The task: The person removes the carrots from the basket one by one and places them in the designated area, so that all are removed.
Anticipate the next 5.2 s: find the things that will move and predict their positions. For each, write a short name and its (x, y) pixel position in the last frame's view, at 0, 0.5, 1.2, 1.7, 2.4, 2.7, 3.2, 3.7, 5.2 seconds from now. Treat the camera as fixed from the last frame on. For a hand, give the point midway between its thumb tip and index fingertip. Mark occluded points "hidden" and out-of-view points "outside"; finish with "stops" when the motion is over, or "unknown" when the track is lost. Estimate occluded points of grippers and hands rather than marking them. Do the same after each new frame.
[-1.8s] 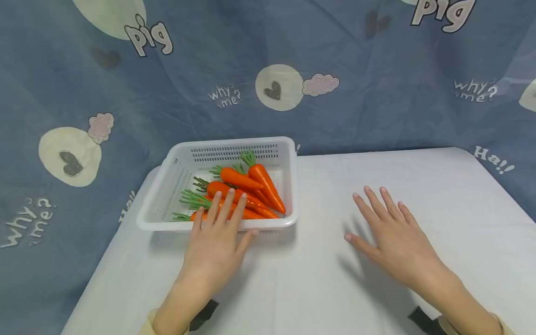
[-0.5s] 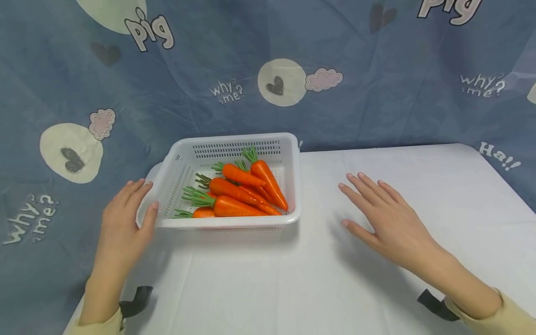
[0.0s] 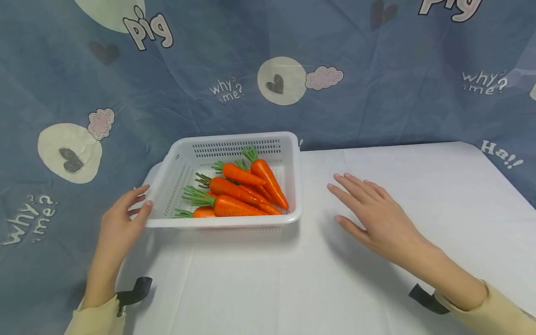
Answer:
right hand: (324, 203) (316, 199) (297, 192) (285, 183) (266, 169) (259, 164) (250, 159) (247, 156) (242, 168)

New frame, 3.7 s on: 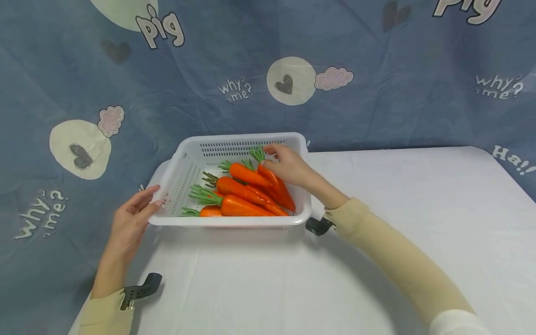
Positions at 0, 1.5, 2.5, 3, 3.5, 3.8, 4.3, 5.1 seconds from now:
orange carrot with green top: (276, 182) (269, 183) (263, 166) (261, 164) (262, 164) (268, 162) (281, 159) (307, 155)
right hand: (255, 156) (250, 168) (246, 151) (244, 147) (246, 148) (253, 146) (267, 143) (294, 137)

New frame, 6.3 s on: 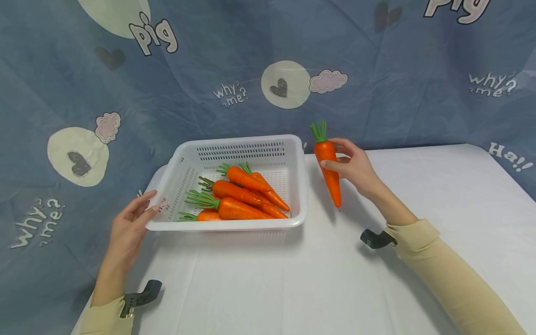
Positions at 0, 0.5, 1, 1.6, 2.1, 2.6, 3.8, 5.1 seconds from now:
orange carrot with green top: (329, 169) (333, 175) (332, 180) (330, 185) (330, 186) (328, 186) (323, 183) (323, 183)
right hand: (317, 151) (320, 158) (318, 164) (317, 169) (317, 170) (316, 171) (322, 166) (295, 157)

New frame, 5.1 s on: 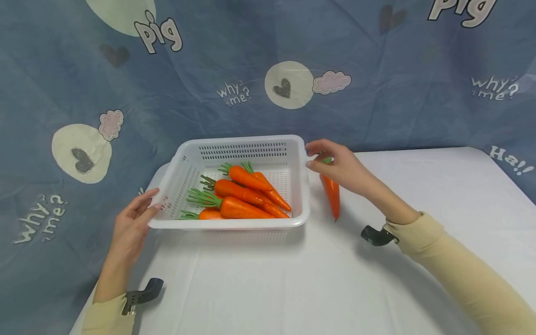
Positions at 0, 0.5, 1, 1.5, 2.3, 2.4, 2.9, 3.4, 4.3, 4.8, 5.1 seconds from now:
orange carrot with green top: (248, 179) (248, 179) (248, 179) (248, 179) (248, 179) (249, 178) (254, 182) (254, 183) (251, 173) (253, 166) (255, 162)
right hand: (298, 157) (276, 161) (259, 165) (248, 167) (238, 177) (238, 177) (241, 177) (241, 180) (232, 162) (238, 153) (241, 147)

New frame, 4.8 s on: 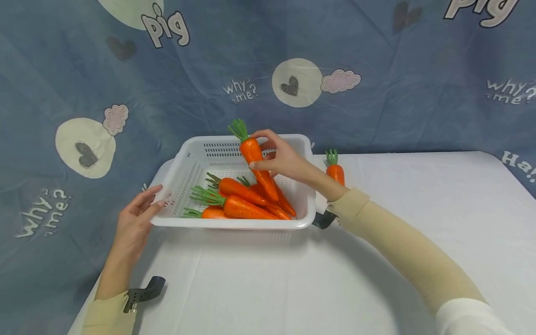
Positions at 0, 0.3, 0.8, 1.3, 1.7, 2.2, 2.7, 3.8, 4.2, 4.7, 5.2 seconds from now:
orange carrot with green top: (259, 166) (261, 161) (266, 154) (282, 157) (296, 159) (309, 161) (330, 165) (357, 179) (358, 182) (357, 186) (362, 187)
right hand: (243, 151) (247, 146) (253, 137) (269, 141) (285, 142) (298, 142) (320, 146) (348, 160) (350, 164) (347, 170) (350, 173)

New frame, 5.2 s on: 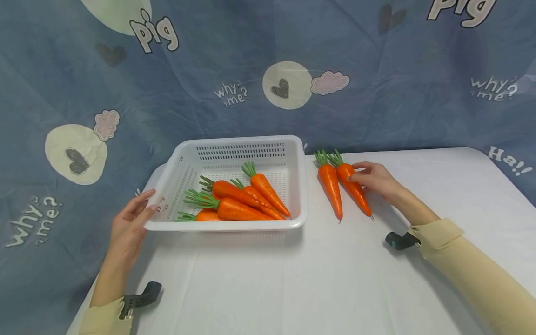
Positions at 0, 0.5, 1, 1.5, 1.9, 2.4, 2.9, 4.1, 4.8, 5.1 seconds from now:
right hand: (342, 172) (342, 171) (343, 173) (342, 174) (341, 175) (344, 171) (341, 165) (300, 172) (269, 176) (261, 174)

